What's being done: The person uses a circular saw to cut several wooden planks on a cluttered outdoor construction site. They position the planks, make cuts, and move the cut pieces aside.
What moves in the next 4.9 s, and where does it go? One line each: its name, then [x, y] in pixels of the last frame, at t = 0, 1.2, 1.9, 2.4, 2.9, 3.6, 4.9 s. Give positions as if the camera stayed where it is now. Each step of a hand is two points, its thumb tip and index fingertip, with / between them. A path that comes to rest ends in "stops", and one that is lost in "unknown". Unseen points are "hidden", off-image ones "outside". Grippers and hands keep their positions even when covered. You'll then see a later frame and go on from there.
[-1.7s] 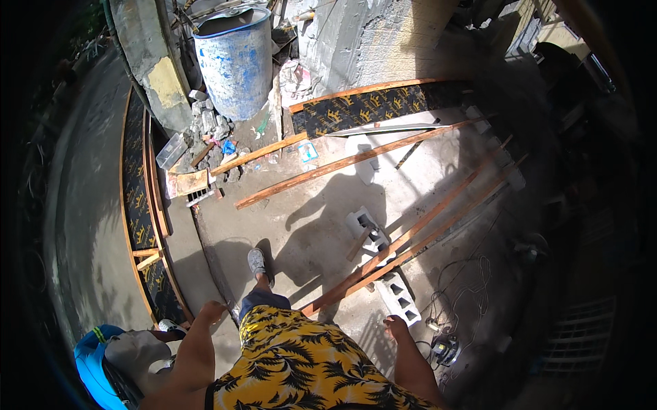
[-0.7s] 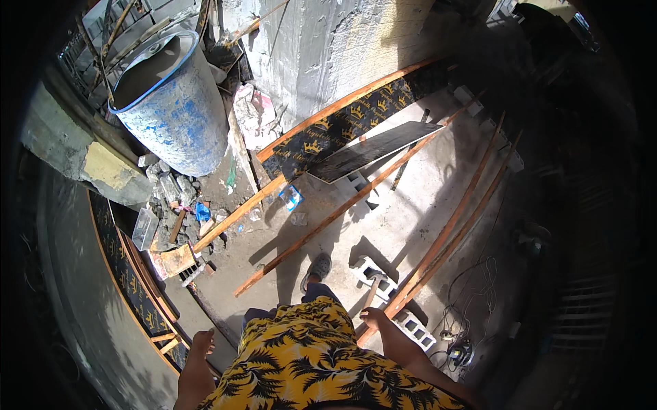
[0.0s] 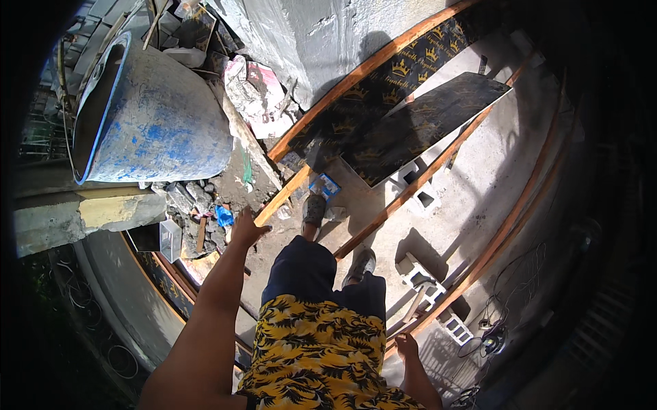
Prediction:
black printed plywood panel with wooden battens: [370, 94] [361, 92] [408, 117] [426, 129] [462, 99] [443, 153] [450, 198]
left hand: [269, 230]/[247, 206] [275, 169]/[265, 156] [308, 210]/[288, 185] [338, 233]/[317, 213] [333, 227]/[307, 207] [378, 252]/[361, 234] [348, 319]/[328, 309]
right hand: [394, 337]/[397, 336] [344, 350]/[349, 340] [393, 326]/[399, 318] [396, 340]/[399, 334] [413, 353]/[412, 354] [400, 369]/[404, 363] [443, 259]/[435, 254]

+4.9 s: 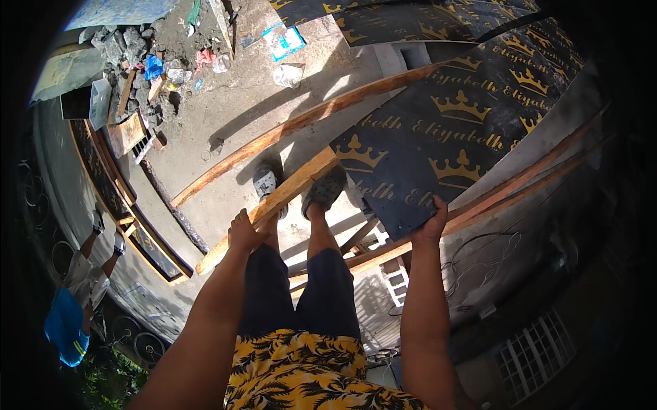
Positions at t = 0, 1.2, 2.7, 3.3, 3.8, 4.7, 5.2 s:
black printed plywood panel with wooden battens: [477, 113] [448, 113] [430, 116] [430, 116] [423, 116] [437, 146] [451, 162]
claw hammer with wooden handle: [359, 236] [359, 236] [359, 236] [359, 236] [359, 236] [363, 273] [355, 291]
left hand: [266, 234]/[243, 210] [244, 207]/[230, 190] [172, 235]/[162, 217] [213, 239]/[199, 212] [240, 206]/[224, 182] [231, 223]/[225, 212] [235, 234]/[227, 223]
right hand: [438, 195]/[426, 181] [440, 178]/[422, 165] [282, 327]/[285, 327] [287, 296]/[291, 295] [355, 233]/[375, 243] [335, 282]/[342, 281] [324, 291]/[328, 291]

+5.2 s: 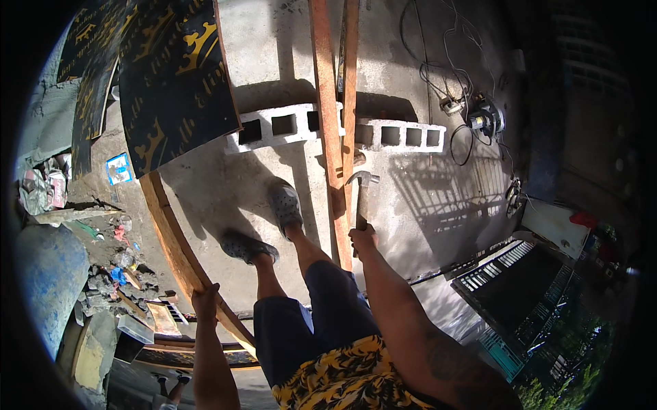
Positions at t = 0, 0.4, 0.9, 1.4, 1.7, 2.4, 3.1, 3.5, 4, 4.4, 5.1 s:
black printed plywood panel with wooden battens: [174, 67] [172, 67] [168, 57] [153, 44] [151, 44] [157, 43] [171, 17] [157, 26] [235, 26] [259, 62] [267, 94]
claw hammer with wooden handle: [362, 200] [334, 208] [302, 183] [329, 177] [323, 182] [350, 209] [394, 244] [422, 307] [442, 282] [445, 285] [431, 261]
left hand: [215, 286]/[208, 287] [215, 286]/[209, 286] [227, 282]/[220, 285] [234, 274]/[228, 277] [232, 272]/[224, 274] [231, 274]/[221, 276] [230, 276]/[222, 275] [228, 275]/[221, 274] [294, 254]/[282, 253] [310, 262]/[297, 262] [308, 255]/[286, 260]
right hand: [349, 232]/[356, 228] [354, 234]/[356, 227] [325, 212]/[332, 202] [340, 211]/[347, 205] [336, 217]/[343, 210] [357, 243]/[365, 237] [378, 275]/[385, 270] [419, 323]/[421, 322] [440, 305]/[443, 302] [442, 303]/[446, 298] [435, 283]/[439, 278]

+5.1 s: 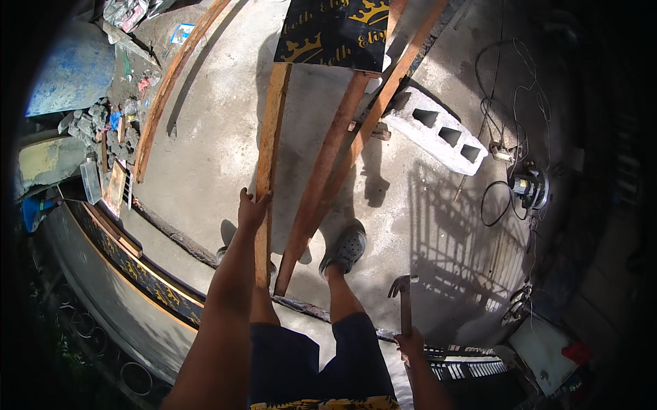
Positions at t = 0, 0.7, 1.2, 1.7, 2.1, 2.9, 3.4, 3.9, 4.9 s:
black printed plywood panel with wooden battens: [334, 20] outside stops
claw hammer with wooden handle: [406, 306] [446, 258] [442, 157] [469, 154] [477, 140] stops
corded circular saw: [530, 187] [530, 187] [530, 187] [530, 187] [530, 187] [535, 196] [543, 223] [451, 153] [321, 93]
left hand: [273, 195]/[251, 192] [278, 304]/[268, 302] [316, 377]/[308, 379] [388, 342]/[376, 338] [390, 344]/[383, 345] [429, 369]/[416, 374] [384, 345]/[376, 346] [384, 250]/[336, 215] [283, 83]/[313, 57]
right hand: [395, 337]/[403, 334] [447, 292]/[457, 287] [472, 188]/[475, 179] [483, 176]/[486, 170] [509, 212]/[514, 203] [540, 201]/[538, 199] [545, 227]/[543, 222] [461, 205]/[446, 179] [285, 129]/[291, 127]

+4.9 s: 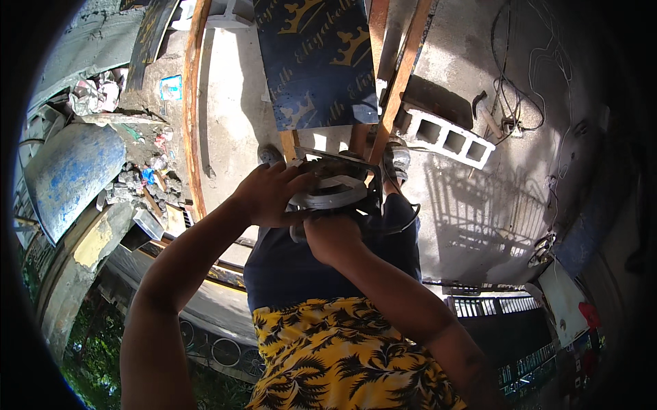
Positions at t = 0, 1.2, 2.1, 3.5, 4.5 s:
corded circular saw: [331, 193] [350, 194] [312, 179] stops
left hand: [304, 217]/[315, 178] [300, 201]/[302, 178] [273, 186]/[274, 165] [274, 189]/[278, 165] [275, 188]/[279, 166]
right hand: [316, 235]/[318, 227] [335, 238]/[335, 236] [308, 219]/[308, 216] [313, 216]/[310, 211] [316, 216]/[311, 208]

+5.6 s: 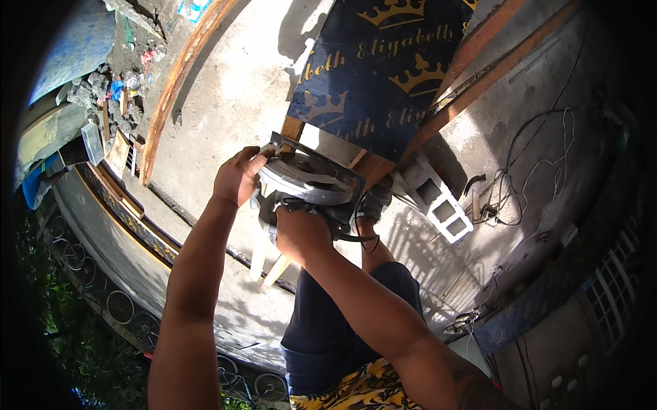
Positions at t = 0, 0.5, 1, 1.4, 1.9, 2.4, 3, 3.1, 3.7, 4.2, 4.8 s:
corded circular saw: [308, 187] [307, 186] [306, 185] [303, 183] [299, 178] [289, 174] [283, 235] [284, 236] [322, 194] [303, 162] [299, 161]
left hand: [253, 174]/[270, 152] [253, 174]/[269, 152] [254, 172]/[270, 151] [253, 168]/[269, 150] [250, 165]/[266, 147] [240, 165]/[252, 146] [222, 233]/[234, 209] [226, 236]/[239, 212] [249, 170]/[269, 145] [254, 129]/[272, 111] [255, 129]/[273, 110]
right hand: [287, 229]/[284, 220] [288, 229]/[285, 220] [288, 223]/[287, 219] [286, 222]/[284, 214] [283, 214]/[281, 210] [274, 210]/[271, 204] [274, 287]/[271, 277] [280, 291]/[277, 281] [303, 253]/[299, 242] [266, 208]/[272, 201] [260, 200]/[266, 192]

